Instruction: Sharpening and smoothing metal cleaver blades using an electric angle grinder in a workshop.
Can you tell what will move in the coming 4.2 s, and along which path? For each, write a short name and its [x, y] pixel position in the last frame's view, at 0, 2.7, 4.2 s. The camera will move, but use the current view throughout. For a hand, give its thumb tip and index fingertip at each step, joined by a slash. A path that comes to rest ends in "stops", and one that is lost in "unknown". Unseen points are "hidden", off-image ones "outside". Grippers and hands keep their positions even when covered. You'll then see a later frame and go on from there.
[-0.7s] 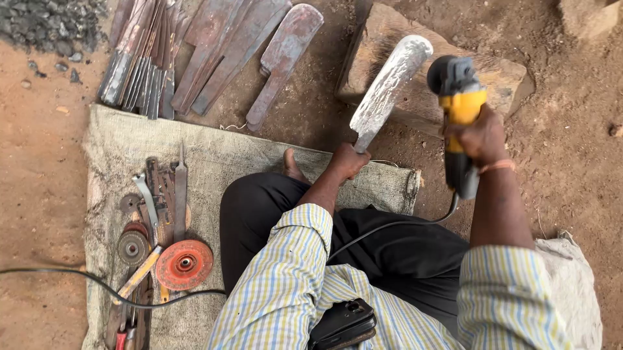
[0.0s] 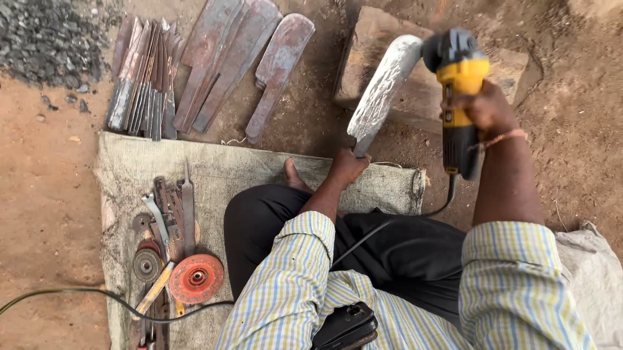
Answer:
yellow angle grinder: [460, 92] [425, 112] [455, 120]
steel cleaver blade with shiny edge: [383, 94] [357, 79] [357, 79]
left hand: [370, 157]/[362, 161] [397, 174]/[406, 159] [420, 188]/[429, 177]
right hand: [444, 107]/[453, 89] [441, 76]/[431, 71] [444, 115]/[439, 98]

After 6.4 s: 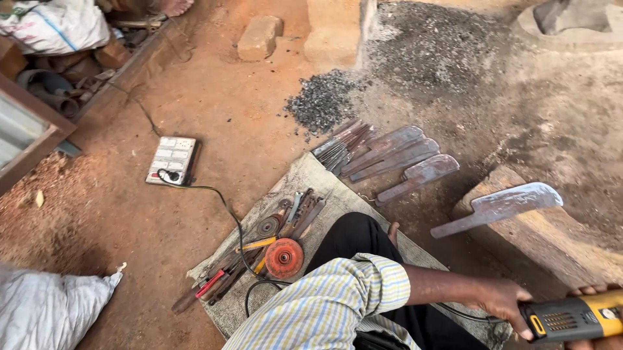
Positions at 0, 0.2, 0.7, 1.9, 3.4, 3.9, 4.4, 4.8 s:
yellow angle grinder: [594, 315] [597, 313] [584, 326] [615, 349] hidden [613, 320] [572, 321] [555, 314]
steel cleaver blade with shiny edge: [501, 207] [501, 207] [501, 207] [490, 239] [484, 271] [497, 259] [498, 274] [495, 277]
left hand: [525, 340]/[531, 317] [520, 341]/[529, 318] [515, 345]/[520, 326] [463, 265]/[461, 262] [422, 262]/[423, 251] [442, 257]/[434, 242] [434, 254]/[435, 248] [436, 257]/[435, 251]
right hand: outside/[618, 299] [609, 312]/[604, 295] [617, 311]/[610, 299] outside/[611, 318] unknown

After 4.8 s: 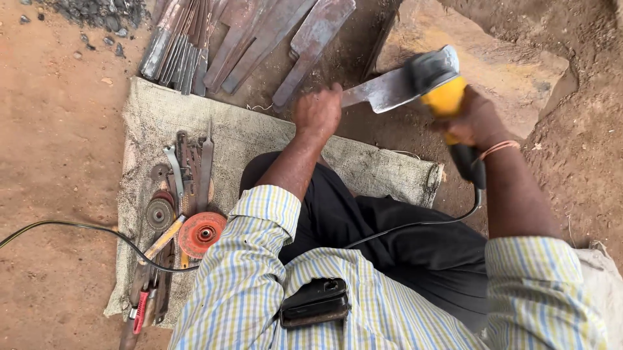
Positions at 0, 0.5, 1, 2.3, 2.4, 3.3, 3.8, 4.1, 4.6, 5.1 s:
yellow angle grinder: [448, 105] [433, 97] [450, 113] [471, 104] [485, 105] [491, 90] [499, 86] [532, 101] [499, 97] [495, 90]
steel cleaver blade with shiny edge: [391, 89] [384, 80] [391, 101] [403, 79] [405, 83] [409, 85] [413, 84] [420, 68] [423, 85] [424, 91]
left hand: [331, 101]/[328, 93] [330, 94]/[329, 88] [336, 103]/[334, 102] [343, 97]/[340, 91] [344, 100]/[341, 95] [344, 107]/[342, 95] [345, 103]/[342, 94] [392, 138]/[382, 139] [388, 155]/[380, 147] [390, 155]/[384, 145]
right hand: [435, 128]/[449, 102] [426, 112]/[448, 76] [403, 91]/[412, 80] [450, 131]/[468, 104] [462, 129]/[493, 109] [470, 114]/[489, 96] [477, 114]/[514, 91] [506, 118]/[528, 91] [476, 118]/[507, 91] [473, 113]/[489, 79]

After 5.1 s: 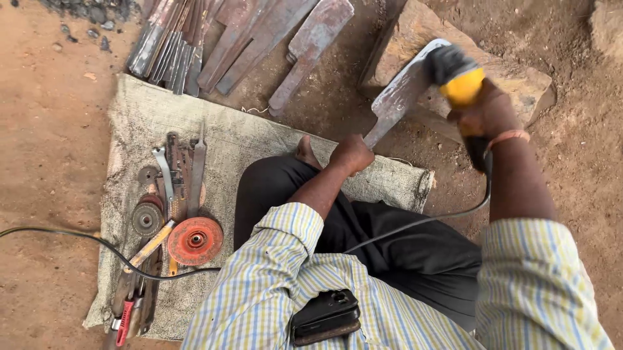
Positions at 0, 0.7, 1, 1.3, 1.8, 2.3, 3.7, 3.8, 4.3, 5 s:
yellow angle grinder: [464, 95] [427, 117] [481, 84] [437, 121] [443, 108] [486, 69] [452, 172] [451, 170] [469, 180] [498, 160]
steel cleaver blade with shiny edge: [401, 93] [422, 78] [406, 92] [424, 76] [402, 97] [409, 84] [128, 54] [85, 73] [37, 95] [54, 140]
left hand: [369, 154]/[363, 145] [369, 154]/[366, 140] [370, 153]/[369, 142] [370, 154]/[369, 141] [368, 152]/[368, 138] [366, 149]/[365, 139] [173, 124]/[154, 108] [144, 153]/[125, 148] [113, 161]/[91, 159] [294, 94]/[285, 88]
right hand: [445, 116]/[459, 85] [422, 145]/[443, 110] [459, 110]/[490, 86] [427, 149]/[449, 117] [430, 130]/[454, 92] [468, 97]/[498, 75] [295, 125]/[282, 127] [298, 125]/[285, 129] [403, 109]/[387, 110] [503, 159]/[504, 145]

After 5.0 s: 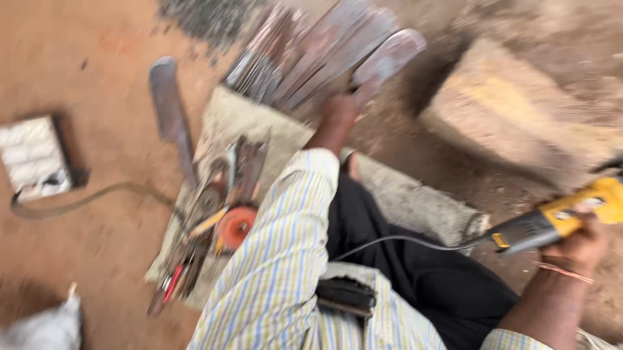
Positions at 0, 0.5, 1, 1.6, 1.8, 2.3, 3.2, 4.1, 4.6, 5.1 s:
yellow angle grinder: [569, 214] [555, 201] [553, 190] [536, 177] [540, 186] [541, 177] [538, 156] [558, 155] outside outside
rusty cleaver blade: [382, 66] [389, 62] [453, 98] [447, 96] [452, 107] [454, 118] [465, 117] [442, 106] [445, 119] [445, 119]
left hand: [356, 114]/[349, 108] [371, 109]/[368, 104] [419, 154]/[412, 159] [416, 131]/[407, 141] [409, 150]/[403, 152] [426, 170]/[418, 166] [434, 176]/[420, 178] [425, 152]/[401, 145] [441, 164]/[433, 150] [435, 163]/[437, 153]
right hand: [575, 212]/[580, 198] [553, 198]/[565, 178] [539, 188]/[550, 172] [521, 179]/[532, 168] [525, 182]/[543, 170] [521, 186]/[538, 167] [513, 165]/[541, 148] [528, 168]/[571, 152] outside outside

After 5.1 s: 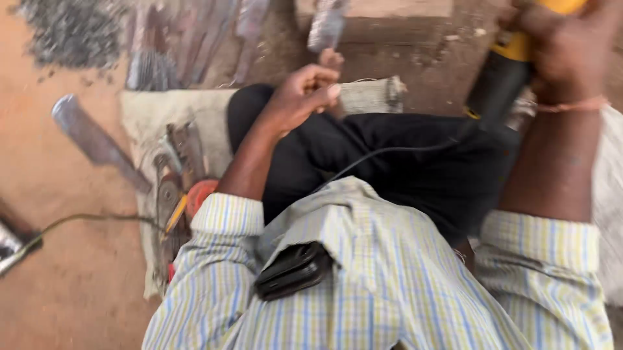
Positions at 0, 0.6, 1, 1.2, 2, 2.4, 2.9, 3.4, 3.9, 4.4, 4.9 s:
yellow angle grinder: [521, 39] [400, 60] [392, 52] [390, 52] [390, 57] [391, 57] [392, 59] [388, 55] [393, 58] [394, 57] [385, 54]
left hand: [333, 88]/[334, 78] [397, 70]/[412, 56] [385, 62]/[399, 56] [383, 63]/[396, 53] [390, 66]/[399, 56] [390, 66]/[400, 57] [393, 68]/[398, 61] [384, 64]/[395, 56] [392, 68]/[397, 60] [394, 67]/[400, 61] [379, 62]/[394, 58]
right hand: [539, 17]/[538, 4] [383, 67]/[401, 37] [381, 72]/[397, 39] [376, 71]/[393, 35] [377, 78]/[393, 39] [379, 77]/[389, 41] [379, 78]/[388, 47] [376, 77]/[390, 39] [383, 82]/[389, 51] [384, 78]/[389, 53] [373, 80]/[390, 39]

